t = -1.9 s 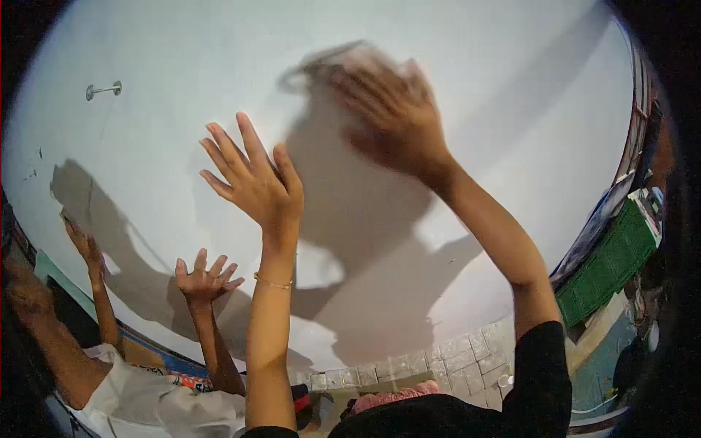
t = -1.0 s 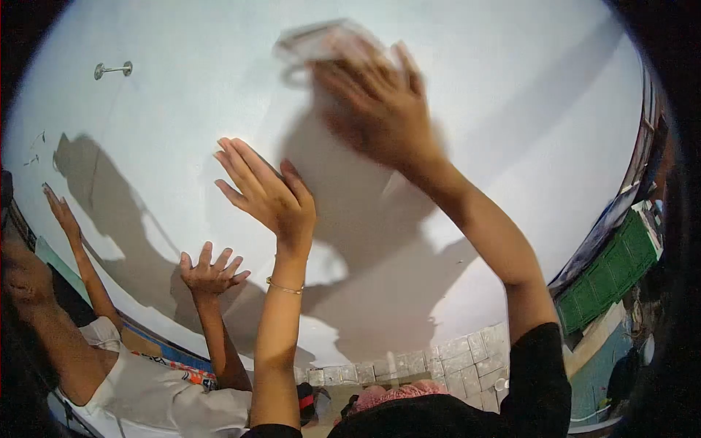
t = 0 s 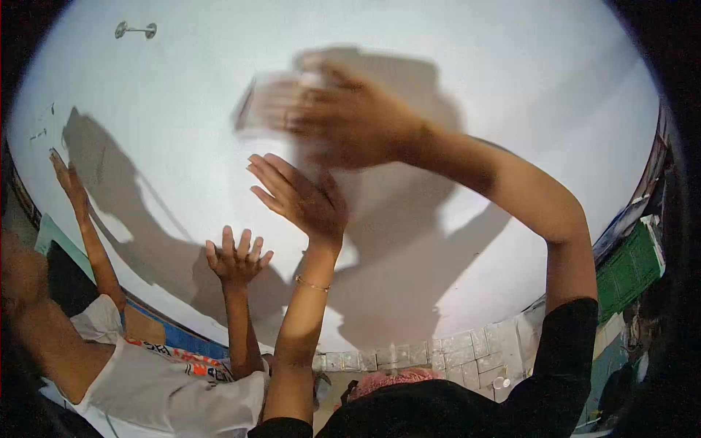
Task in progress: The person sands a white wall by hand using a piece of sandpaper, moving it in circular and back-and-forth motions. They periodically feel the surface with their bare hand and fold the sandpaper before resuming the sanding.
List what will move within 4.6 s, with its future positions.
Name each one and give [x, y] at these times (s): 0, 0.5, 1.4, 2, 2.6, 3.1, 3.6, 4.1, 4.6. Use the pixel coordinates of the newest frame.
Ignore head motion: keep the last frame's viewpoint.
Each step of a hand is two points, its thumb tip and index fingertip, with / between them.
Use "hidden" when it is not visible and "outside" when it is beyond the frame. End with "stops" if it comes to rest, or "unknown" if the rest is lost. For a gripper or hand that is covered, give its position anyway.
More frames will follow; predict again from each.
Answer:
folded sandpaper: [283, 105] [384, 1] [511, 33] [479, 59] [443, 74] [455, 60] [522, 77] [562, 46] [558, 86]
left hand: [321, 166]/[267, 155] [335, 166]/[281, 151] [354, 118]/[306, 80] [354, 117]/[313, 77] [344, 113]/[303, 76] [348, 109]/[303, 77] [453, 106]/[409, 64] [486, 105]/[457, 62] [514, 117]/[493, 79]
right hand: [314, 146]/[283, 123] [343, 46]/[344, 0] [480, 67]/[495, 32] [459, 102]/[463, 64] [433, 124]/[429, 86] [432, 112]/[432, 67] [515, 129]/[517, 91] [532, 90]/[549, 55] [555, 127]/[562, 99]

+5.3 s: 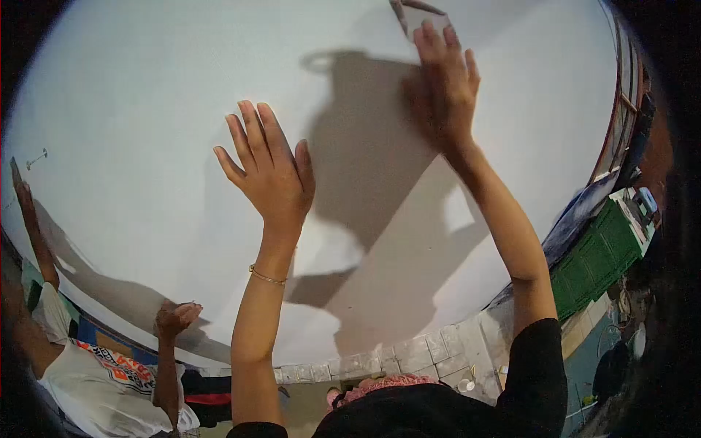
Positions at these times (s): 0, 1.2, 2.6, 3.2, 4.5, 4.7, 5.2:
folded sandpaper: [423, 22] [440, 31] [227, 118] [187, 74] [177, 81] [175, 75] [132, 146]
left hand: [298, 139]/[263, 106] [309, 149]/[273, 114] [200, 166]/[178, 141] [161, 169]/[140, 143] [147, 171]/[118, 152] [142, 176]/[116, 157] [141, 182]/[110, 169]
right hand: [402, 85]/[407, 40] [411, 84]/[429, 42] [245, 160]/[226, 135] [196, 118]/[176, 90] [178, 129]/[166, 91] [180, 122]/[164, 86] [155, 188]/[129, 162]

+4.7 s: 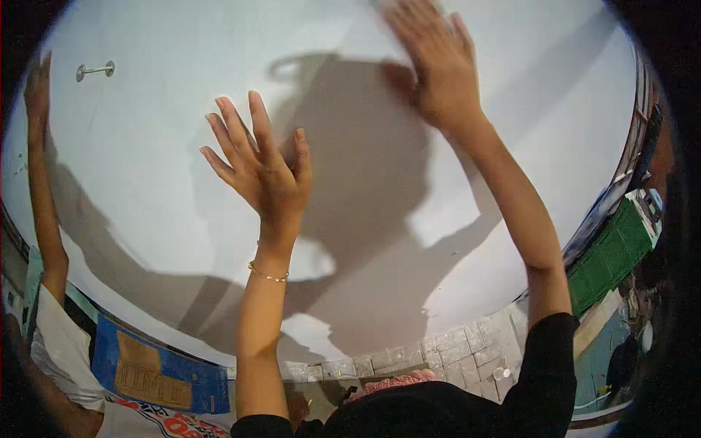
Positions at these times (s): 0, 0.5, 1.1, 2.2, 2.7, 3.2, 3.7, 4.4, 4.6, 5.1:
folded sandpaper: [403, 9] [282, 83] [240, 89] [484, 20] [402, 101] [490, 52] [475, 99] [517, 92] [540, 93] [546, 85]
left hand: [299, 129]/[254, 94] [287, 141]/[233, 114] [273, 144]/[211, 132] [334, 116]/[288, 69] [359, 105]/[314, 57] [361, 146]/[317, 104] [457, 104]/[438, 57] [492, 110]/[486, 73] [483, 118]/[488, 82] [484, 125]/[484, 90]
right hand: [381, 66]/[384, 14] [311, 151]/[283, 104] [266, 146]/[236, 102] [464, 57]/[468, 17] [421, 145]/[406, 117] [464, 97]/[472, 57] [483, 140]/[475, 113] [513, 135]/[516, 107] [522, 134]/[534, 105] [529, 124]/[540, 98]

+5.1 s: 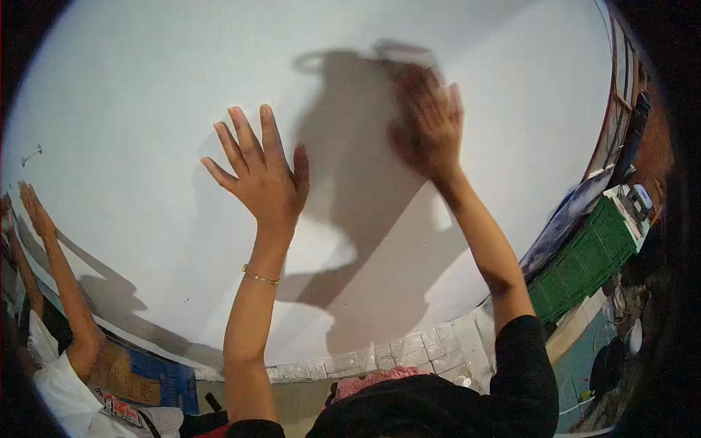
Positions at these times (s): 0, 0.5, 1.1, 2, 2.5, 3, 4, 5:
folded sandpaper: [410, 68] [349, 62] [326, 36] [248, 34] [177, 122] [144, 129] [119, 181] [113, 181]
left hand: [296, 142]/[265, 108] [309, 139]/[277, 101] [249, 125]/[203, 95] [187, 191]/[147, 174] [219, 241]/[149, 212] [210, 259]/[138, 234] [182, 246]/[119, 240] unknown
right hand: [389, 125]/[397, 88] [353, 126]/[348, 74] [328, 103]/[324, 54] [252, 121]/[228, 67] [206, 175]/[178, 138] [166, 179]/[144, 138] [148, 221]/[115, 198] [142, 211]/[110, 194]

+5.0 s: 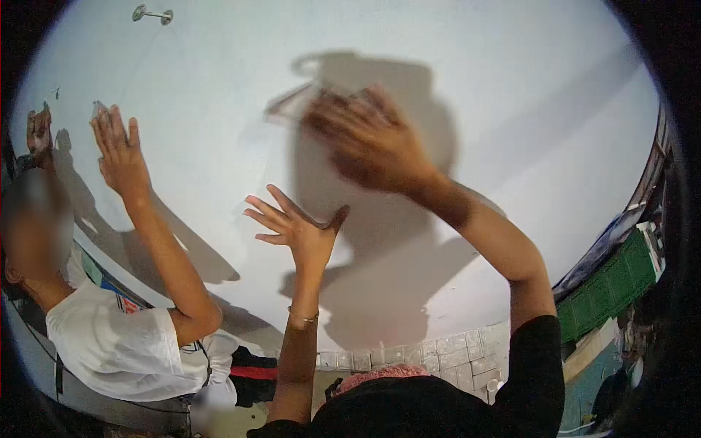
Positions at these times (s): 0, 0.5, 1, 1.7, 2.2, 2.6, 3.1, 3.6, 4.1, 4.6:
folded sandpaper: [313, 107] [445, 80] [426, 110] [405, 143] [410, 112] [354, 52] [450, 81] [413, 48] [436, 80] [468, 115]
right hand: [338, 154]/[312, 119] [411, 134]/[428, 93] [411, 161]/[415, 122] [414, 181]/[406, 157] [470, 257]/[474, 241] [460, 276]/[483, 252] [460, 289]/[481, 258] [460, 290]/[479, 258] [496, 227]/[528, 202] [495, 194]/[513, 161]

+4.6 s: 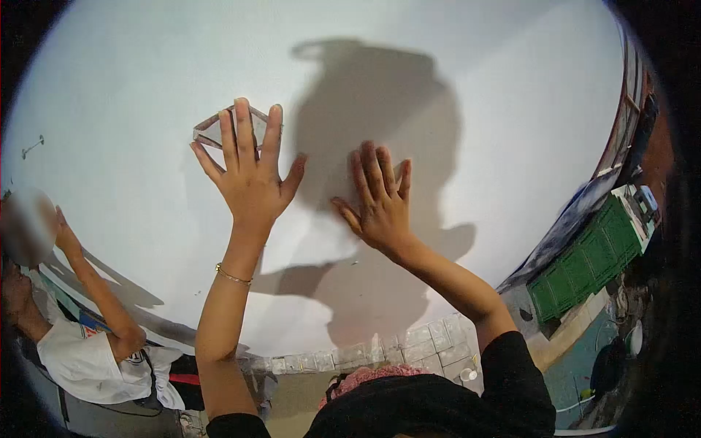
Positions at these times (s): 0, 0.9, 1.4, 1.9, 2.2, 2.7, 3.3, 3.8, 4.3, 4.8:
folded sandpaper: [237, 129] [236, 135] [240, 137] [223, 100] [232, 88] [235, 121] [197, 96] [157, 142] [200, 160] [261, 218]
left hand: [303, 152]/[280, 108] [302, 155]/[274, 112] [305, 156]/[278, 115] [286, 115]/[258, 70] [288, 114]/[273, 68] [270, 140]/[265, 110] [231, 96]/[213, 78] [190, 139]/[166, 124] [232, 174]/[214, 147] [288, 224]/[277, 207]
right hand: [338, 200]/[351, 155] [452, 252]/[416, 227] [460, 208]/[416, 165] [333, 139]/[361, 86] [331, 136]/[356, 86] [324, 136]/[339, 100] [326, 130]/[342, 106] [294, 157]/[310, 129] [296, 154]/[306, 129] [296, 154]/[316, 130]

